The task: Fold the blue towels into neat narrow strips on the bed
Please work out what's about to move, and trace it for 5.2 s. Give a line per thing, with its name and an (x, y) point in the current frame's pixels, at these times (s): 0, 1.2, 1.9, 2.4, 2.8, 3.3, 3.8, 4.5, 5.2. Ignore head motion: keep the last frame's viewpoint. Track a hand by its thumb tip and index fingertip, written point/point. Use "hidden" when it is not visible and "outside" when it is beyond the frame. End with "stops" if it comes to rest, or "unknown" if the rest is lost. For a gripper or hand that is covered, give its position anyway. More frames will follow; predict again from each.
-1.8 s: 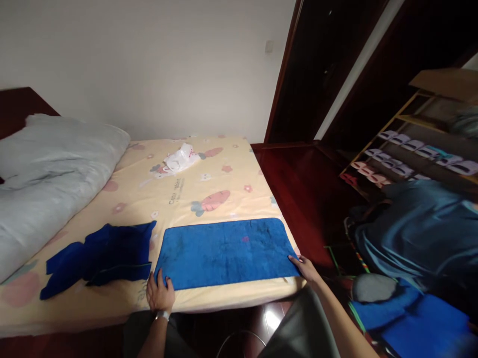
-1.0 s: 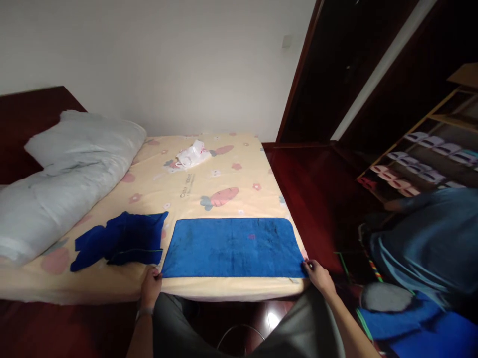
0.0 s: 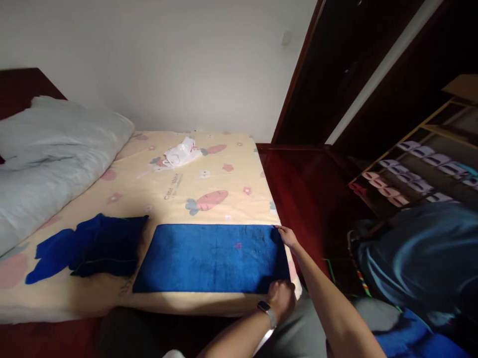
blue towel with hanging loop: (214, 258) (173, 267) (178, 259) (178, 259) (178, 259) (178, 259) (178, 259) (179, 259) (183, 264)
left hand: (292, 296)/(294, 296) (137, 289)/(137, 291) (168, 281)/(169, 278) (207, 286)/(209, 279) (209, 289)/(211, 285) (209, 295)/(213, 288) (207, 292)/(211, 275) (209, 294)/(213, 276) (205, 301)/(210, 285)
right hand: (279, 229)/(274, 227) (157, 227)/(153, 230) (237, 250)/(236, 252) (272, 280)/(273, 270) (272, 279)/(275, 265) (270, 278)/(274, 264) (270, 277)/(274, 263) (213, 227)/(216, 222) (215, 227)/(218, 227)

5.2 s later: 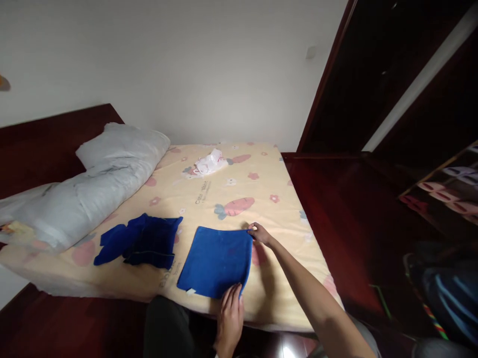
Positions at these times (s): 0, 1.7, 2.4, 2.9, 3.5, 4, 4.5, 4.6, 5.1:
blue towel with hanging loop: (217, 261) (249, 258) (250, 256) (249, 253) (250, 257) (251, 257) (250, 256) (251, 257) (252, 264)
left hand: (238, 300)/(242, 284) (216, 293)/(223, 284) (220, 276)/(222, 275) (222, 271)/(222, 270) (221, 277)/(222, 268) (235, 291)/(238, 273) (219, 283)/(228, 272) (219, 281)/(227, 272) (215, 285)/(224, 280)
right hand: (245, 229)/(247, 230) (288, 300)/(284, 296) (286, 282)/(281, 280) (283, 274)/(282, 274) (287, 281)/(287, 276) (271, 297)/(265, 278) (286, 294)/(274, 276) (286, 293)/(275, 277) (290, 299)/(279, 291)

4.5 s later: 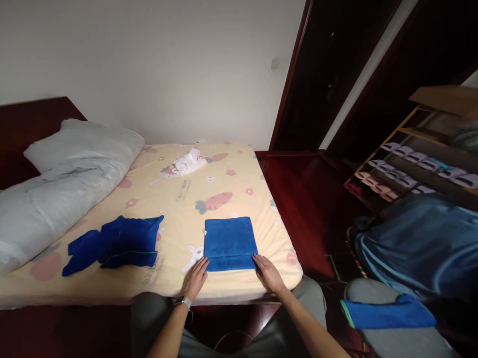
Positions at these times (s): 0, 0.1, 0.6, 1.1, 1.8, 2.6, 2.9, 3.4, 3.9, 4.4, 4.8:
left hand: (203, 272)/(211, 261) (203, 270)/(210, 261) (199, 274)/(207, 268) (203, 255)/(205, 256) (228, 269)/(232, 255) (224, 269)/(229, 254) (226, 265)/(225, 249) (209, 263)/(207, 249) (206, 262)/(209, 251) stops
right hand: (260, 270)/(251, 258) (260, 269)/(252, 258) (263, 272)/(255, 268) (258, 252)/(257, 254) (243, 268)/(238, 254) (236, 266)/(236, 250) (230, 265)/(231, 250) (258, 263)/(254, 247) (260, 262)/(257, 248) stops

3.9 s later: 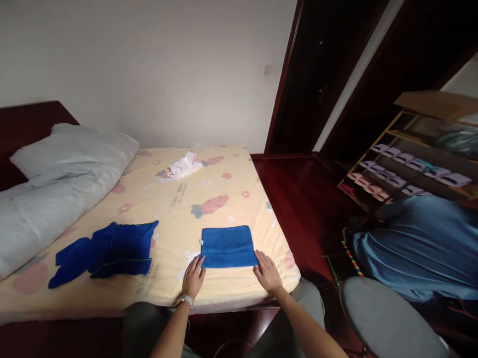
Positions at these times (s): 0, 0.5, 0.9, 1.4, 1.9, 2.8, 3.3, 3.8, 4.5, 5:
blue towel with hanging loop: (228, 247) (228, 247) (228, 247) (228, 247) (230, 249) (228, 243) (227, 245) (226, 243) (227, 241) (226, 235)
left hand: (202, 268)/(205, 256) (202, 268)/(203, 255) (201, 269)/(203, 256) (204, 270)/(206, 257) (201, 271)/(204, 257) (202, 255)/(203, 253) (202, 254)/(204, 244) (227, 262)/(231, 249) (204, 253)/(209, 245) (204, 236)/(203, 231)
right hand: (257, 266)/(254, 251) (256, 265)/(254, 252) (257, 266)/(256, 253) (259, 266)/(257, 253) (260, 266)/(257, 253) (255, 248)/(253, 251) (254, 248)/(254, 242) (237, 259)/(233, 247) (251, 249)/(246, 241) (248, 232)/(250, 234)

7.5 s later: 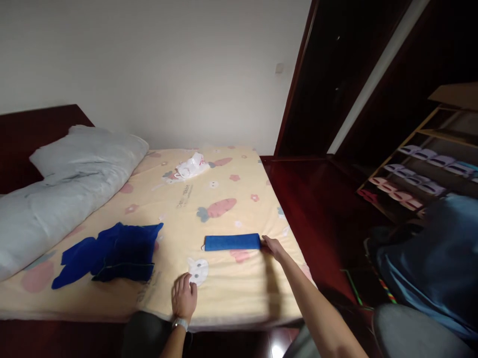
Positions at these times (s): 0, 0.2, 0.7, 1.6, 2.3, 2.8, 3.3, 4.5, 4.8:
blue towel with hanging loop: (232, 242) (231, 240) (226, 220) (252, 214) (256, 215) stops
blue towel with green trim: (125, 252) (125, 252) (125, 252) (125, 252) (125, 252) (126, 252) hidden (190, 251) (225, 295)
left hand: (191, 282)/(194, 274) (191, 282)/(193, 274) (191, 283)/(193, 275) (191, 283)/(192, 274) (190, 281)/(191, 274) (149, 262)/(145, 263) unknown
right hand: (264, 235)/(263, 243) (252, 234)/(257, 240) (235, 204)/(239, 206) (273, 210)/(275, 210) (300, 297)/(298, 290) (309, 313)/(306, 309) (309, 313)/(306, 311) (253, 293)/(252, 270) (250, 300)/(254, 302)

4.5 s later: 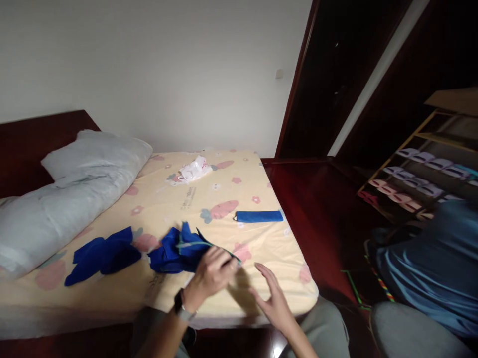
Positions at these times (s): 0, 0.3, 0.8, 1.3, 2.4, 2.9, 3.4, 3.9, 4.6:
blue towel with green trim: (198, 251) (231, 292) (263, 308) (259, 297) (255, 299) (229, 330) (224, 332) (234, 265) (237, 263)
crumpled blue towel: (166, 255) (171, 252) (167, 250) (142, 254) stops
left hand: (232, 262)/(235, 266) (245, 302)/(248, 288) (182, 264)/(181, 255) unknown
right hand: (257, 290)/(256, 268) (255, 297)/(258, 298) (297, 297)/(301, 302) (289, 286)/(288, 285) (292, 274)/(281, 267) (345, 350)/(352, 343) (379, 309)/(372, 305) (288, 220)/(288, 221) (297, 267)/(301, 270)

